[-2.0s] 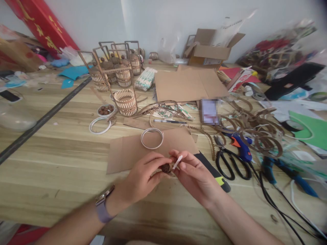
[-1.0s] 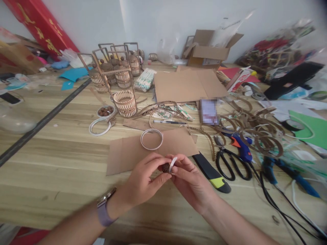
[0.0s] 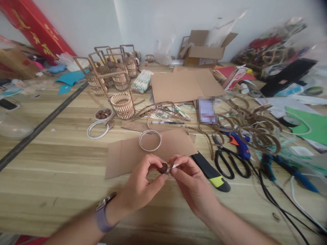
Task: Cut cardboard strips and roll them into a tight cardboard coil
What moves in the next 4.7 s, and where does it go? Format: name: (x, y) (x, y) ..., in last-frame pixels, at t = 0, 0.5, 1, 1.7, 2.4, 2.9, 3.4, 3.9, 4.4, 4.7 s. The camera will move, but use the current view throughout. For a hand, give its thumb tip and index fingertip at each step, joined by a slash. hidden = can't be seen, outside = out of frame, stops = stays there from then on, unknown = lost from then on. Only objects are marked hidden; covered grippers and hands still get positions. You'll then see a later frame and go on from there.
small rolled cardboard coil: (163, 167) (161, 165) (163, 167) (165, 172) (163, 175) (163, 172) (162, 170) (163, 172) (165, 177) (164, 178)
short white tape piece: (173, 167) (168, 170) (172, 169) (171, 169) (167, 169) (167, 169) (167, 171) (167, 172) (167, 176) (167, 177)
left hand: (165, 173)/(162, 169) (166, 169)/(166, 161) (167, 171)/(166, 163) (168, 178)/(170, 170) (163, 179)/(154, 183) (158, 176)/(153, 182) (155, 173)/(153, 180) (157, 174)/(160, 181) (167, 174)/(156, 169) (167, 177)/(160, 166)
right hand: (172, 170)/(176, 167) (170, 173)/(172, 175) (174, 169)/(175, 170) (172, 167)/(174, 167) (169, 171)/(166, 166) (170, 170)/(166, 172) (164, 174)/(161, 168) (163, 175)/(158, 168) (164, 179)/(160, 173) (162, 181)/(158, 174)

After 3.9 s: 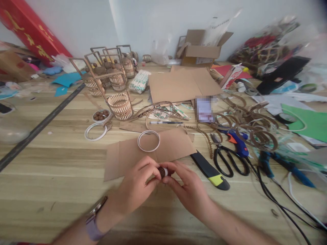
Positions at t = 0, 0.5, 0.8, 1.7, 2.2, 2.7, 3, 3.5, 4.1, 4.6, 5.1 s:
small rolled cardboard coil: (162, 172) (164, 177) (163, 179) (161, 169) (162, 169) (162, 171) (163, 171) (161, 168) (161, 168) (161, 166) (163, 170)
short white tape piece: (166, 172) (167, 176) (166, 178) (164, 167) stops
left hand: (157, 175)/(160, 182) (166, 175)/(155, 169) (166, 178)/(159, 166) (164, 167)/(162, 162) (164, 168)/(161, 164) (165, 169)/(163, 164) (165, 169)/(163, 165) (164, 167)/(161, 162) (164, 166)/(161, 162) (163, 165)/(160, 160) (165, 167)/(163, 164)
right hand: (163, 175)/(157, 169) (163, 179)/(159, 174) (162, 181)/(157, 174) (169, 170)/(166, 173) (169, 170)/(167, 175) (169, 170)/(168, 176) (169, 170)/(168, 177) (167, 170)/(165, 173) (169, 169)/(165, 173) (168, 169)/(165, 174) (171, 171)/(170, 177)

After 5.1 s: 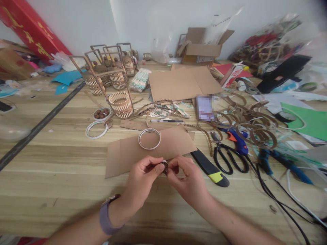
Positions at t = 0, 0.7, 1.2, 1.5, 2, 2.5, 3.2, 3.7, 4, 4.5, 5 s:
small rolled cardboard coil: (164, 167) (164, 172) (159, 164) (158, 161) (161, 164) (163, 167) (163, 174) (164, 175) (166, 174) (166, 176) (146, 147)
short white tape piece: (165, 162) (171, 164) hidden hidden hidden hidden hidden hidden hidden hidden (155, 167)
left hand: (165, 164)/(164, 162) (166, 169)/(158, 159) (161, 162)/(152, 156) (161, 159)/(151, 155) (163, 161)/(155, 158) (164, 163)/(155, 162) (166, 172)/(153, 170) (164, 166)/(158, 168) (164, 173)/(171, 175) (166, 179)/(169, 180) (151, 148)/(150, 145)
right hand: (172, 168)/(171, 174) (174, 162)/(173, 160) (166, 169)/(164, 174) (162, 175)/(167, 173) (168, 178)/(164, 181) (172, 171)/(172, 177) (167, 173)/(176, 177) (167, 178)/(161, 168) (169, 175)/(166, 171) (168, 180)/(165, 175) (172, 159)/(169, 162)

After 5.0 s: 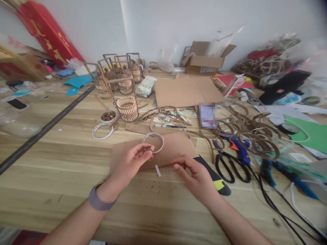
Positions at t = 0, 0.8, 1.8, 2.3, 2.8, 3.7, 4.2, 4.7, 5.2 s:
small rolled cardboard coil: (150, 150) (149, 153) (151, 154) (163, 168) (164, 175) (165, 178) (167, 177) (162, 169) (163, 173)
long corrugated cardboard strip: (160, 108) (165, 107) hidden (208, 167) (204, 162) (204, 160) (194, 159) (197, 164) (197, 166)
left hand: (155, 151)/(154, 149) (156, 154)/(155, 152) (158, 155)/(157, 151) (163, 169)/(170, 168) (167, 174)/(172, 177) (162, 166)/(169, 178) (164, 163)/(169, 170) (170, 177)/(169, 169) (167, 176)/(169, 177)
right hand: (174, 163)/(171, 166) (188, 133)/(182, 131) (243, 171)/(243, 144) (171, 172)/(167, 170) (170, 176)/(165, 172) (174, 177)/(170, 176) (179, 176)/(172, 174) (168, 171)/(166, 170) (170, 176)/(166, 171)

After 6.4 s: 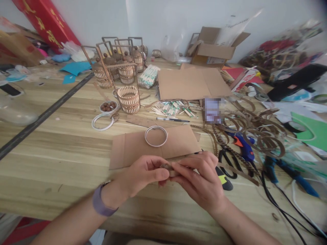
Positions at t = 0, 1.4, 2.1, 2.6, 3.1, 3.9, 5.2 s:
small rolled cardboard coil: (169, 169) (171, 177) (170, 175) (170, 165) (161, 157) (166, 161) (161, 163)
long corrugated cardboard strip: (225, 166) (225, 175) (222, 171) (202, 146) (218, 148) (204, 206) (182, 203)
thin white tape roll: (156, 136) (156, 136) (156, 136) (156, 136) (156, 136) (156, 136) (163, 144)
left hand: (174, 173)/(173, 175) (167, 178)/(177, 177) (170, 179)/(178, 180) (176, 173)/(170, 164) (167, 162)/(165, 155) (170, 169)/(171, 154) (160, 167)/(166, 162)
right hand: (174, 172)/(170, 165) (176, 184)/(170, 171) (179, 178)/(174, 169) (184, 171)/(173, 166) (178, 180)/(167, 176) (174, 167)/(171, 165) (172, 148)/(167, 150)

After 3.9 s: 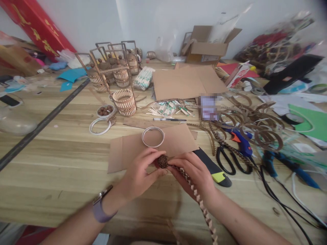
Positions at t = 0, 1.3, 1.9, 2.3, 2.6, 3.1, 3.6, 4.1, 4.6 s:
small rolled cardboard coil: (162, 161) (159, 164) (162, 169) (161, 167) (163, 170) (165, 172) (162, 160) (163, 160) (164, 164)
long corrugated cardboard strip: (201, 204) (181, 203) (182, 204) (184, 204) (185, 207) (186, 208) (179, 205) (181, 205) (183, 206)
thin white tape roll: (153, 137) (160, 144) (162, 146) (158, 145) (160, 147) (161, 147) (152, 137) (149, 140) (149, 140)
short white tape piece: hidden hidden (180, 145) (172, 140) (176, 144) (178, 150) (197, 135) (174, 157) (171, 160)
left hand: (167, 170)/(167, 154) (158, 168)/(164, 163) (160, 172)/(167, 165) (160, 170)/(166, 162) (162, 173)/(166, 164) (164, 173)/(170, 167) (159, 163)/(165, 156) (165, 165)/(169, 154) (167, 168)/(169, 160)
right hand: (171, 167)/(168, 165) (169, 148)/(165, 150) (186, 143)/(187, 130) (189, 142)/(184, 135) (180, 145)/(176, 146) (185, 147)/(183, 151) (198, 134)/(198, 135) (175, 161)/(175, 157) (171, 163)/(171, 158)

